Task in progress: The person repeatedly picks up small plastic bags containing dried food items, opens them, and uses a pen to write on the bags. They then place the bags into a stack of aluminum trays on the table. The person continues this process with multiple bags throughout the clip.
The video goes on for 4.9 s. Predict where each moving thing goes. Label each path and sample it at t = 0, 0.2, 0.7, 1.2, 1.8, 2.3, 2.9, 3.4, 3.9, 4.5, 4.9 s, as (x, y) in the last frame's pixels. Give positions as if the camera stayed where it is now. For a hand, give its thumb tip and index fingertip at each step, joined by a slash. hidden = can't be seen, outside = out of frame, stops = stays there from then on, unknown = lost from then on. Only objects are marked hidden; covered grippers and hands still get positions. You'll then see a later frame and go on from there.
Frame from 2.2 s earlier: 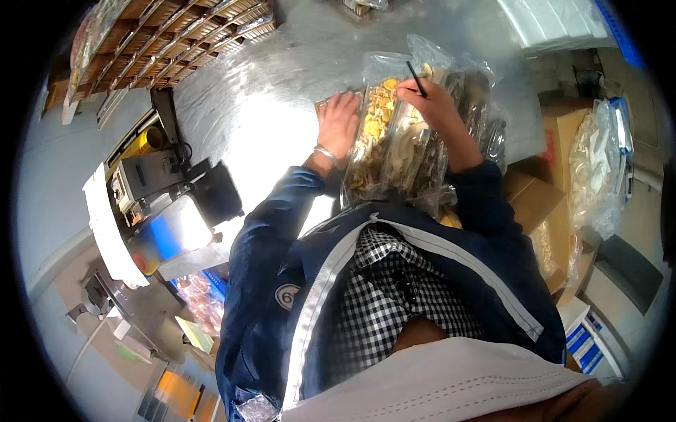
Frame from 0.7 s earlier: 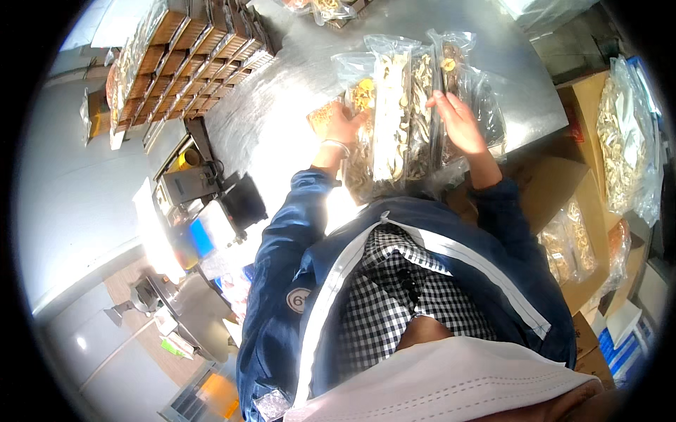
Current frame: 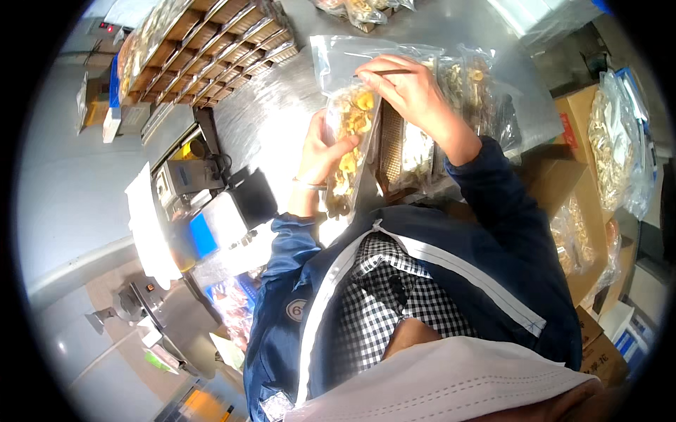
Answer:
black pen-like tweezers: (389, 72) (370, 95) (326, 158) (303, 166) (279, 176) (338, 157) (342, 49) (358, 97) (353, 65) (321, 62) (322, 75)
bag of yellow dried mushrooms: (349, 137) (331, 156) (242, 147) (241, 134) (234, 138) (240, 137) (330, 172) (340, 181) (290, 146) (314, 136) (297, 142)
left hand: (358, 139)/(339, 111) (343, 152)/(325, 124) (196, 135)/(205, 121) (191, 130)/(203, 115) (189, 141)/(197, 127) (196, 134)/(203, 124) (327, 163)/(331, 140) (337, 183)/(331, 145) (270, 90)/(273, 72) (274, 54)/(279, 59) (258, 43)/(270, 41)
right hand: (367, 78)/(366, 73) (335, 101)/(335, 93) (310, 168)/(310, 166) (290, 186)/(293, 179) (295, 189)/(286, 181) (321, 165)/(321, 163) (326, 73)/(347, 37) (336, 114)/(360, 121) (329, 74)/(331, 66) (311, 64)/(316, 60) (306, 88)/(300, 66)

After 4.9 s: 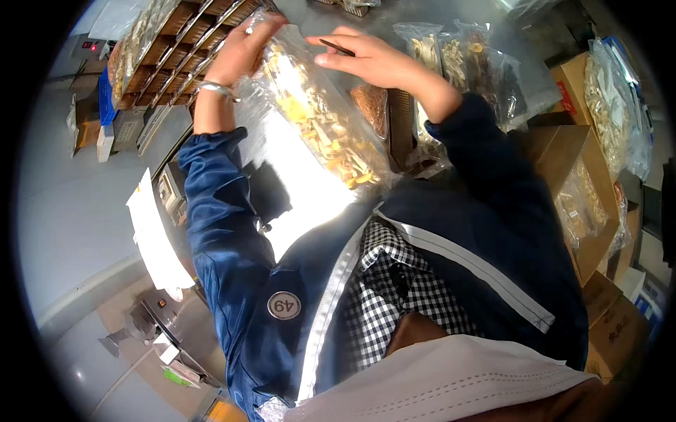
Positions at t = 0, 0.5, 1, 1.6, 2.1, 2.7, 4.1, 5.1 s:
black pen-like tweezers: (338, 47) (428, 95) (427, 79) (504, 58) (462, 81) (413, 70) (472, 78) (423, 23)
bag of yellow dried mushrooms: (317, 116) (383, 90) (410, 98) (434, 88) (423, 101) (409, 125) (396, 127) (381, 108)
bag of long white dried mushroom strips: (425, 69) (425, 69) (432, 93) (478, 73) (477, 70) (477, 70) (468, 61) (357, 117)
left hand: (268, 21)/(278, 21) (379, 88)/(360, 60) (390, 105)/(373, 75) (417, 108)/(414, 78) (424, 83)/(417, 62) (418, 93)/(397, 78) (412, 103)/(404, 76) (356, 117)/(353, 83)
right hand: (323, 60)/(313, 41) (423, 100)/(427, 86) (422, 89)/(433, 83) (493, 60)/(496, 65) (457, 83)/(460, 69) (406, 71)/(416, 85) (457, 86)/(485, 67) (402, 10)/(395, 25)

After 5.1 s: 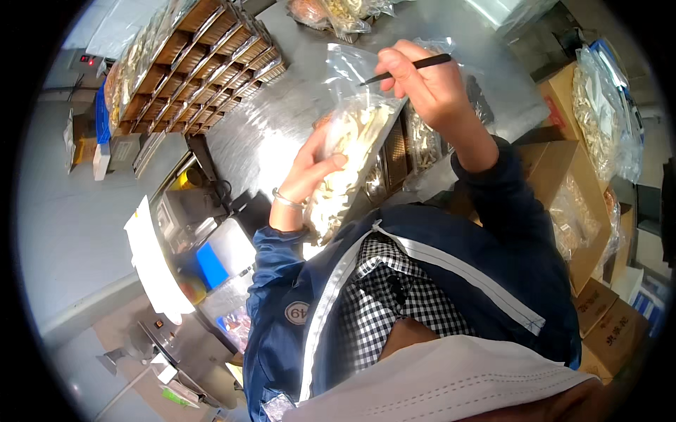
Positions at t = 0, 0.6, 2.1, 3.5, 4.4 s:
black pen-like tweezers: (408, 69) (444, 66) (360, 83) (370, 34) (365, 96)
bag of long white dried mushroom strips: (346, 158) (273, 137) (381, 156) (344, 113) (345, 143)
left hand: (345, 158)/(342, 121) (230, 113)/(241, 104) (372, 193)/(350, 120) (312, 42)/(314, 37) (328, 80)/(319, 79)
right hand: (387, 57)/(381, 70) (407, 63)/(402, 67) (356, 100)/(363, 90) (360, 37)/(362, 23) (350, 101)/(347, 100)

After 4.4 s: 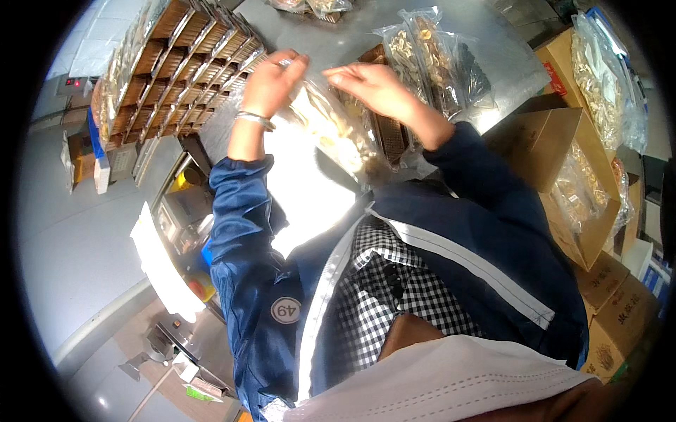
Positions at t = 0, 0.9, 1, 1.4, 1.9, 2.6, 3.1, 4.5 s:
black pen-like tweezers: (349, 73) (406, 116) (419, 95) (405, 76) (387, 66) (431, 85) (425, 98) (439, 33)
bag of long white dried mushroom strips: (330, 124) (388, 106) (398, 98) (391, 113) (389, 107) (382, 114) (384, 130) (384, 130)
bag of gray-white sliced mushrooms: (406, 72) (406, 72) (406, 72) (406, 72) (406, 72) (406, 72) (411, 72) (334, 134)
left hand: (306, 61)/(299, 62) (392, 70)/(381, 63) (392, 49)/(380, 43) (378, 72)/(379, 74) (379, 66)/(376, 69) (386, 85)/(372, 64) (407, 70)/(391, 61) (336, 79)/(308, 66)
right hand: (333, 80)/(331, 79) (401, 117)/(395, 112) (404, 102)/(399, 98) (395, 79)/(395, 72) (385, 76)/(387, 75) (422, 85)/(420, 79) (418, 105)/(419, 95) (422, 18)/(413, 24)

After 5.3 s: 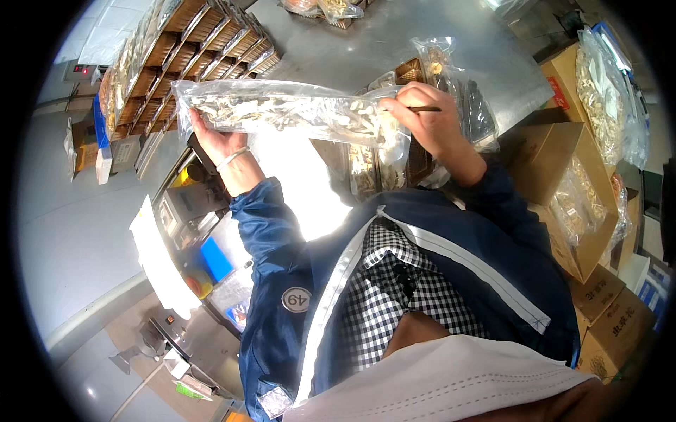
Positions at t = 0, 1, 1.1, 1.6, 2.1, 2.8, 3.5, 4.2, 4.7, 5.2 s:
black pen-like tweezers: (420, 109) (371, 34) (375, 33) (385, 49) (367, 102) (396, 101) (421, 101) hidden hidden (454, 81)
bag of gray-white sliced mushrooms: (294, 113) (337, 131) (338, 129) (342, 134) (333, 139) (329, 157) (329, 109) (379, 150) (420, 122) (443, 106)
left hand: (190, 110)/(204, 92) (323, 89)/(333, 80) (317, 84)/(330, 83) (313, 91)/(320, 84) (304, 97)/(315, 93) (322, 91)/(321, 77) (257, 36)/(255, 34) (351, 182)/(332, 180) (433, 102)/(424, 88) (432, 67)/(426, 58)
right hand: (386, 107)/(389, 105) (339, 57)/(357, 63) (343, 53)/(359, 60) (357, 71)/(356, 74) (354, 97)/(355, 89) (325, 106)/(320, 93) (408, 105)/(404, 103) (425, 129)/(430, 126) (426, 134)/(424, 130) (451, 82)/(445, 75)

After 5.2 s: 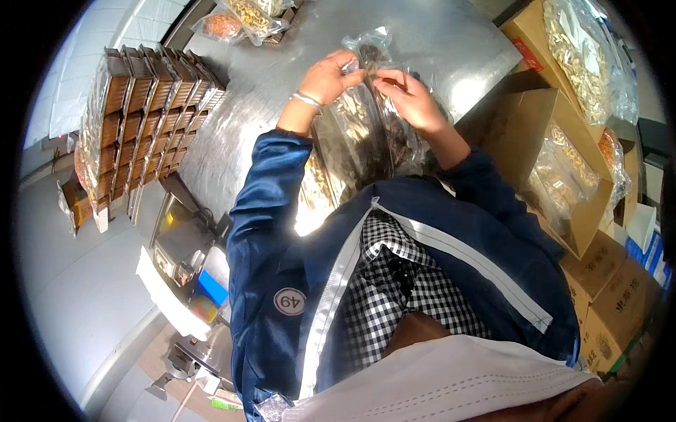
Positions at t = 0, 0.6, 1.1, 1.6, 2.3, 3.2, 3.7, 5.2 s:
black pen-like tweezers: (387, 80) (364, 60) (405, 44) (441, 85) (470, 49) (383, 66) (350, 113) (369, 73)
bag of gray-white sliced mushrooms: (361, 124) (364, 119) (363, 129) (358, 138) (358, 138) (358, 138) (358, 138) hidden
bag of brown mushroom caps: (395, 121) (395, 121) (393, 102) (383, 101) (356, 67) (340, 142) (256, 175) (390, 154)
bag of black dried fungus: (427, 90) (427, 90) (427, 90) (431, 115) (453, 66) (442, 60) stops
left hand: (359, 71)/(353, 62) (358, 65)/(358, 68) (365, 73)/(357, 66) (369, 74)/(352, 69) (349, 44)/(341, 33) (348, 151)/(329, 119) (184, 167)/(192, 147) (401, 146)/(368, 114)
right hand: (381, 84)/(377, 75) (361, 67)/(363, 59) (392, 52)/(389, 46) (426, 96)/(438, 84) (449, 54)/(458, 51) (352, 75)/(369, 76) (328, 134)/(323, 124) (370, 97)/(379, 98)

